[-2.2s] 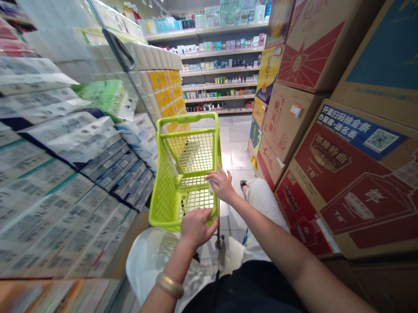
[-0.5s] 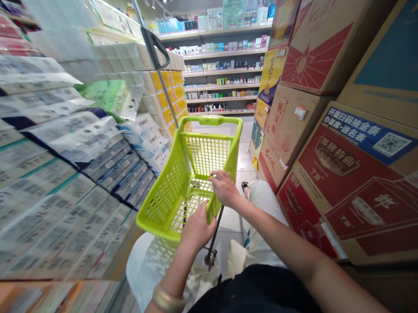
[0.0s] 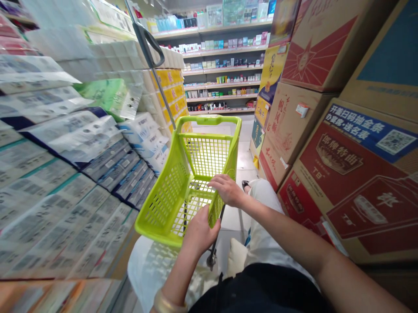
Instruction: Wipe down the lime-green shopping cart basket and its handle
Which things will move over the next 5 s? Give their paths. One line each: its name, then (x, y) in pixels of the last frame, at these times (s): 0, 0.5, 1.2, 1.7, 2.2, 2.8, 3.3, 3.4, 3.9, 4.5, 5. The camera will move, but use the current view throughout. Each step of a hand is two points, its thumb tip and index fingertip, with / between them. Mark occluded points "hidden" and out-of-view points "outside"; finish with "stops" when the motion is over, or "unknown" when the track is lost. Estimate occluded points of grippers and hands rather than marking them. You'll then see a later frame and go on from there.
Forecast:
right hand: (215, 187)/(205, 188) (214, 199)/(203, 200) (218, 184)/(208, 186) (220, 181)/(209, 180) (216, 193)/(205, 193) (215, 194)/(204, 195) (211, 206)/(200, 207) (214, 199)/(204, 201) (208, 206)/(197, 205) (209, 209)/(197, 210) (211, 200)/(200, 202)

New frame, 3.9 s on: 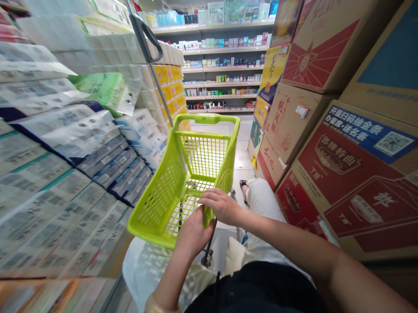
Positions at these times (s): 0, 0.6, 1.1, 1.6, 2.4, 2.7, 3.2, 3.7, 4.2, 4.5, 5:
lime-green shopping cart: (189, 183) (189, 182) (190, 183) (190, 182) (189, 176) (194, 176) (194, 173) (195, 178) (194, 180) stops
left hand: (210, 220)/(208, 208) (209, 221)/(207, 209) (209, 219)/(208, 209) (209, 218)/(209, 208) (182, 213)/(184, 204) (177, 211)/(176, 197) (190, 195)/(183, 193) (189, 202)/(183, 200) (189, 204)/(183, 204) stops
right hand: (207, 204)/(197, 203) (209, 207)/(197, 208) (211, 199)/(200, 200) (217, 181)/(206, 181) (231, 150)/(222, 150) (236, 152)/(228, 150) (197, 185)/(192, 182) (238, 163)/(228, 158) (216, 179)/(206, 176) (216, 177)/(207, 174) (235, 167)/(224, 161)

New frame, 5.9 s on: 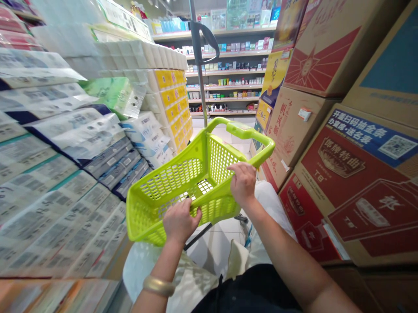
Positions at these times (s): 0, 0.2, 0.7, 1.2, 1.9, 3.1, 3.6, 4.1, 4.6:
right hand: (234, 174)/(225, 171) (199, 196)/(194, 196) (247, 170)/(237, 165) (233, 181)/(223, 180) (226, 189)/(215, 188) (212, 199)/(202, 196) (251, 178)/(240, 170) (245, 179)/(234, 174) (227, 187)/(217, 187)

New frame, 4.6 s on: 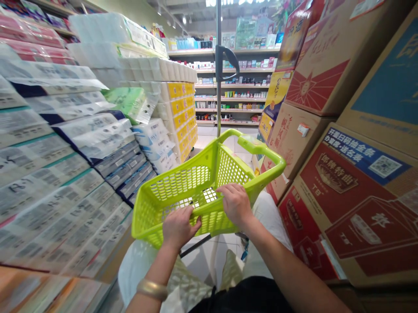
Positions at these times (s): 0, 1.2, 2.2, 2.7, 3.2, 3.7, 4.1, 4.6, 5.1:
lime-green shopping cart: (206, 192) (182, 192) (179, 194) (188, 188) (194, 187) (198, 190) (197, 207) stops
white cleaning wipe: hidden hidden (234, 173) (232, 164) (234, 168) (238, 168) (217, 200) (196, 228) (207, 221)
left hand: (197, 216)/(193, 213) (223, 218)/(220, 204) (202, 238)/(204, 231) (200, 232)/(205, 227) (189, 234)/(199, 230) (175, 230)/(191, 219) (191, 225)/(192, 241) (190, 230)/(191, 244) (193, 229)/(194, 242)
right hand: (226, 194)/(216, 193) (232, 200)/(216, 201) (241, 177)/(227, 174) (237, 166)/(222, 164) (238, 170)/(221, 167) (242, 171)/(227, 167) (227, 200)/(205, 192) (214, 229)/(188, 223) (213, 237)/(187, 228)

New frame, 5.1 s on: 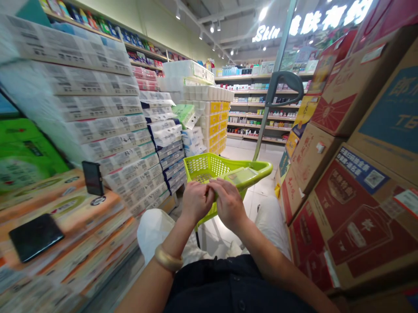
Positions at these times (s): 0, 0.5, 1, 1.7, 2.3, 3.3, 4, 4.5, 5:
lime-green shopping cart: (217, 178) (217, 178) (219, 181) (218, 185) (220, 187) (223, 185) (222, 184) (219, 184) (218, 183)
white cleaning wipe: (221, 185) (227, 183) (233, 181) (222, 185) (231, 183) (229, 187) (241, 184) (260, 182) (260, 189)
left hand: (212, 187)/(211, 198) (212, 188)/(211, 199) (213, 188)/(210, 200) (211, 194)/(207, 207) (209, 198)/(204, 213) (208, 193)/(207, 204) (218, 183)/(219, 172) (231, 182)/(230, 178) (219, 183)/(221, 179)
right hand: (222, 195)/(209, 183) (228, 194)/(215, 183) (239, 187)/(229, 175) (226, 186)/(216, 183) (237, 183)/(226, 180) (239, 189)/(228, 182) (246, 189)/(237, 181) (260, 184)/(254, 176) (260, 184)/(258, 180)

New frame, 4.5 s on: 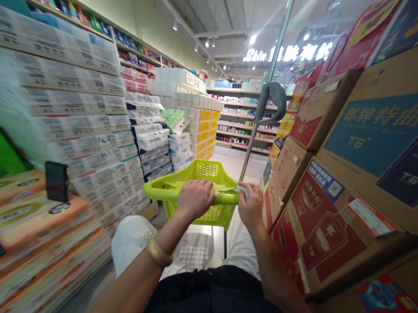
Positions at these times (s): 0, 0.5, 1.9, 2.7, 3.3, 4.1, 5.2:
lime-green shopping cart: (201, 191) (201, 190) (197, 189) (206, 181) (204, 181) (208, 184) (208, 188)
white cleaning wipe: (242, 190) (241, 197) (228, 181) (197, 77) (184, 96) (229, 134) (212, 193)
left hand: (214, 189)/(213, 186) (201, 190)/(204, 186) (211, 208)/(197, 213) (184, 86)/(199, 89) (175, 76)/(197, 92) (194, 89)/(199, 97) (191, 89)/(195, 95)
right hand: (242, 192)/(236, 184) (242, 192)/(240, 188) (225, 180)/(228, 170) (214, 97)/(194, 56) (208, 109)/(179, 86) (233, 141)/(227, 127) (210, 190)/(203, 189)

